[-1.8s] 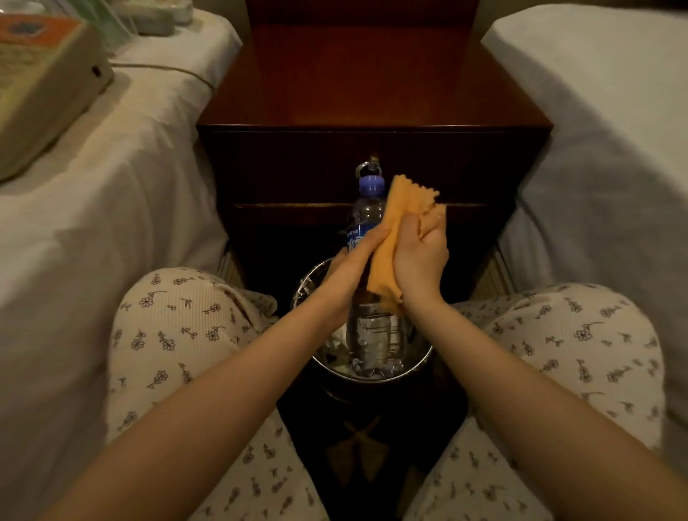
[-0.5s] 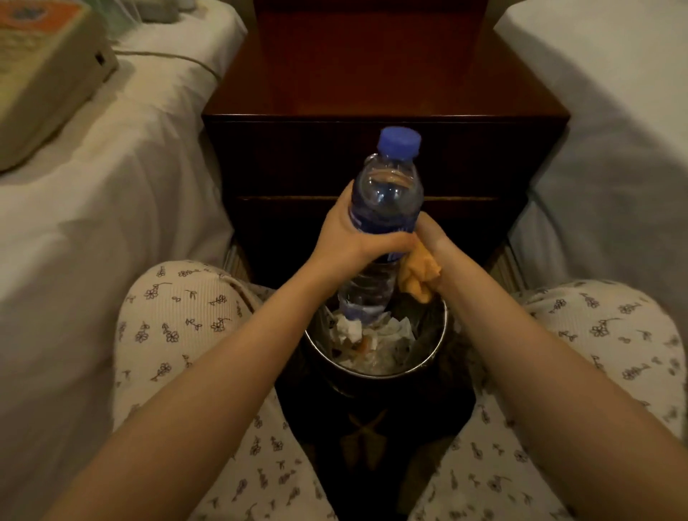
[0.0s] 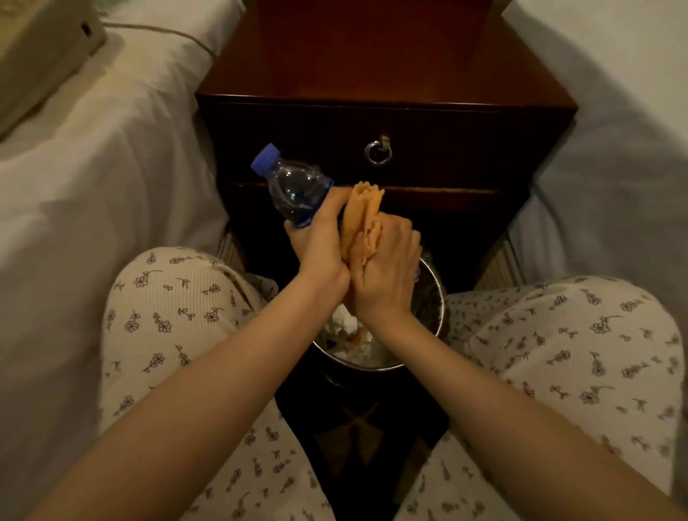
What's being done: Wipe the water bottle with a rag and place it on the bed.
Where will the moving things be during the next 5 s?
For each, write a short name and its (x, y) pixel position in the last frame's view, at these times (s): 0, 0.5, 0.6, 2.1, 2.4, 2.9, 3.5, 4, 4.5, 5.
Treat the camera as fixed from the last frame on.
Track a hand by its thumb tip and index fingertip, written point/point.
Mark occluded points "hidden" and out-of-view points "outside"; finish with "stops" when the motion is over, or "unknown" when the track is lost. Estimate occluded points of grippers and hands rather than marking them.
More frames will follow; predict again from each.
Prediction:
clear water bottle with blue label: (328, 218) (368, 219) (364, 214) (352, 188) (340, 195) (330, 206) (302, 188) outside outside outside
orange rag: (361, 218) (426, 252) (431, 257) (392, 248) (387, 282) (404, 241) (348, 239) (202, 47) outside outside
left hand: (356, 195)/(333, 199) (387, 220)/(390, 200) (378, 213)/(386, 197) (383, 197)/(345, 150) (354, 183)/(342, 166) (356, 189)/(333, 162) (351, 107)/(312, 137) outside outside outside
right hand: (355, 222)/(363, 225) (387, 213)/(380, 234) (385, 225)/(373, 244) (401, 222)/(389, 233) (396, 256)/(381, 256) (410, 217)/(404, 228) (303, 200)/(299, 186) outside outside outside

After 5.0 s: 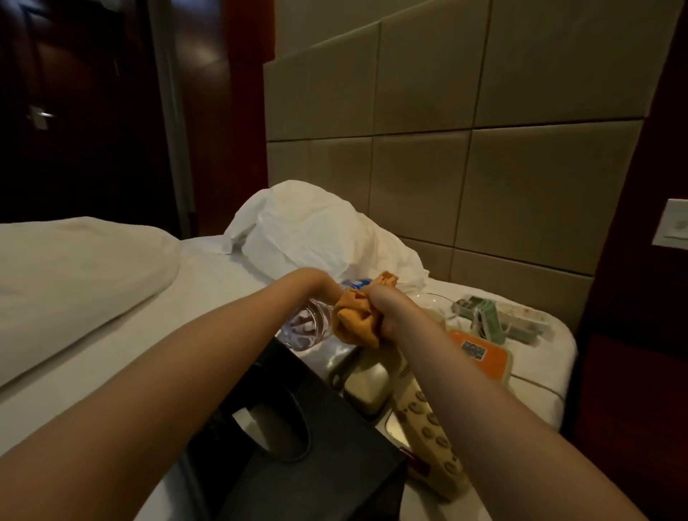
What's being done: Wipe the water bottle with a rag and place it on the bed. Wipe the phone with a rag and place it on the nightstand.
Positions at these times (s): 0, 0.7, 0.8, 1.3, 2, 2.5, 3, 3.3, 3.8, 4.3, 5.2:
clear water bottle with blue label: (317, 314) (339, 345) stops
orange rag: (360, 312) (443, 317) (470, 338) (491, 393) outside outside outside (598, 420) outside (583, 436) outside
beige corded telephone: (425, 403) (425, 403) (425, 403) (417, 386) (607, 460) outside outside outside outside outside outside
left hand: (344, 307)/(336, 311) (387, 308)/(372, 313) (403, 315)/(377, 317) (412, 312)/(365, 344) (562, 353)/(529, 415) (590, 449)/(563, 444) (575, 441)/(583, 470) (605, 461)/(658, 511) (603, 467)/(642, 499) (623, 453)/(683, 515) unknown
right hand: (358, 289)/(356, 290) (441, 291)/(440, 304) (467, 308)/(461, 320) (496, 364)/(483, 368) outside outside outside (618, 436)/(606, 398) outside (608, 425)/(593, 410) outside

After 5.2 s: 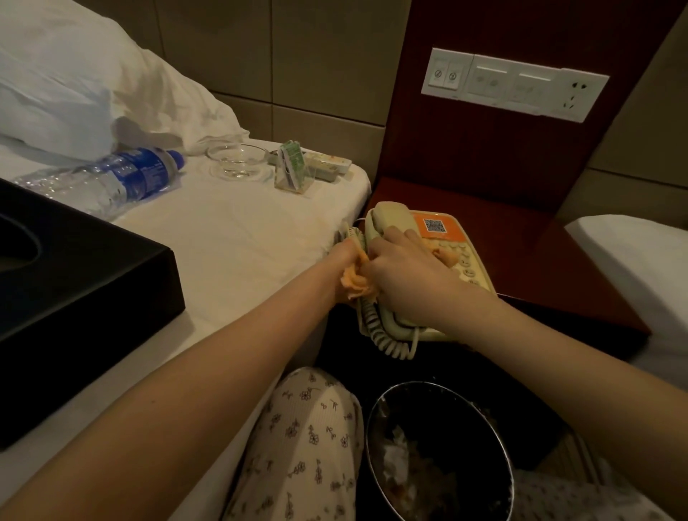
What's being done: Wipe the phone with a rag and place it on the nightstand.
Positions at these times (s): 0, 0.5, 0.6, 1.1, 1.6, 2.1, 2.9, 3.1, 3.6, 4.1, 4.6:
orange rag: (357, 277) (373, 213) (344, 197) (326, 229) (339, 244) (356, 273) (376, 218) (385, 190) (433, 199) (406, 197) (481, 217)
right hand: (370, 274)/(359, 266) (383, 212)/(387, 220) (363, 199)/(362, 209) (340, 217)/(336, 220) (347, 242)/(343, 246) (366, 274)/(356, 282) (390, 221)/(373, 209) (393, 195)/(390, 194) (453, 213)/(447, 208) (422, 203)/(402, 203) (483, 231)/(471, 223)

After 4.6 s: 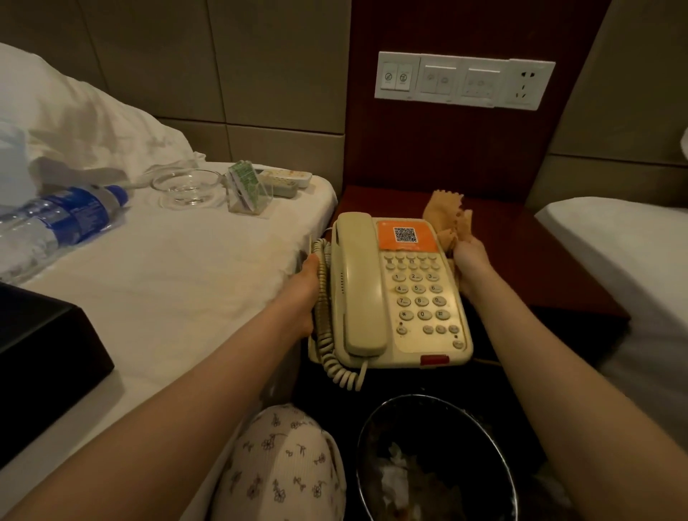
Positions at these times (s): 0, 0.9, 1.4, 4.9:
orange rag: (446, 218) (385, 244) (401, 307) hidden
beige corded telephone: (389, 292) (374, 288) (379, 288) hidden
left hand: (317, 252)/(342, 273) (315, 248)/(346, 270) (321, 249)/(359, 270) unknown
right hand: (450, 233)/(438, 225) (395, 256)/(381, 217) (398, 320)/(396, 303) unknown

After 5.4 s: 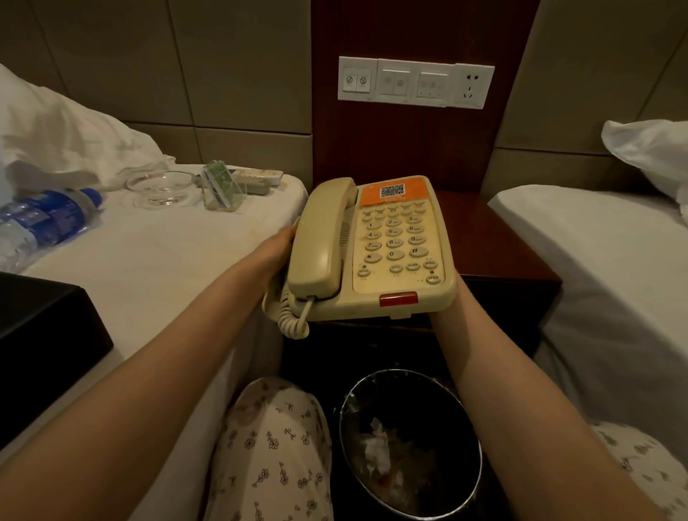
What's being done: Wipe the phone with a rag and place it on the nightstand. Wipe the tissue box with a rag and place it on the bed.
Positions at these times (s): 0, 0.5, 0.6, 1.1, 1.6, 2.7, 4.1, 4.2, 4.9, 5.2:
orange rag: hidden (416, 198) (417, 221) (413, 201) (339, 195) (227, 159) outside (47, 152) (417, 183) (523, 156)
beige corded telephone: hidden (346, 265) (336, 262) (315, 234) (228, 213) (133, 240) stops
black tissue box: (43, 338) (43, 338) (43, 338) (43, 338) (43, 338) (43, 338) outside outside (363, 254) (415, 234)

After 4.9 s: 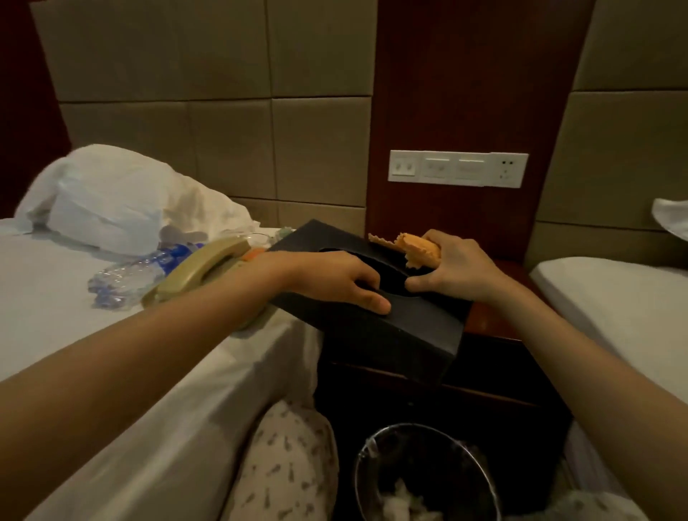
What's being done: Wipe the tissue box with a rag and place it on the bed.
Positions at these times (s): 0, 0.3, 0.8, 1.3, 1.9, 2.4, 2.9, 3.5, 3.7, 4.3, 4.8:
orange rag: (414, 249) (501, 233) (502, 278) (444, 317) (443, 387) (433, 418) (440, 373) (433, 323) (454, 319) (449, 339) (398, 324)
black tissue box: (365, 299) (416, 287) (439, 362) (431, 371) (414, 341) (404, 341) (401, 373) (415, 409) (425, 407) (433, 395) (441, 434)
left hand: (391, 304)/(372, 306) (453, 307)/(416, 305) (499, 347)/(471, 348) (448, 328)/(461, 340) (429, 299)/(440, 310) (417, 287)/(424, 299) (428, 317)/(436, 344) (437, 353)/(435, 363) (450, 355)/(449, 363) (468, 400)/(435, 408) (452, 461)/(421, 454)
right hand: (397, 282)/(409, 254) (500, 241)/(509, 242) (518, 298)/(517, 280) (461, 339)/(456, 318) (444, 396)/(444, 377) (427, 426)/(440, 409) (439, 373)/(439, 357) (455, 323)/(440, 314) (470, 318)/(483, 332) (456, 350)/(447, 351) (404, 332)/(389, 310)

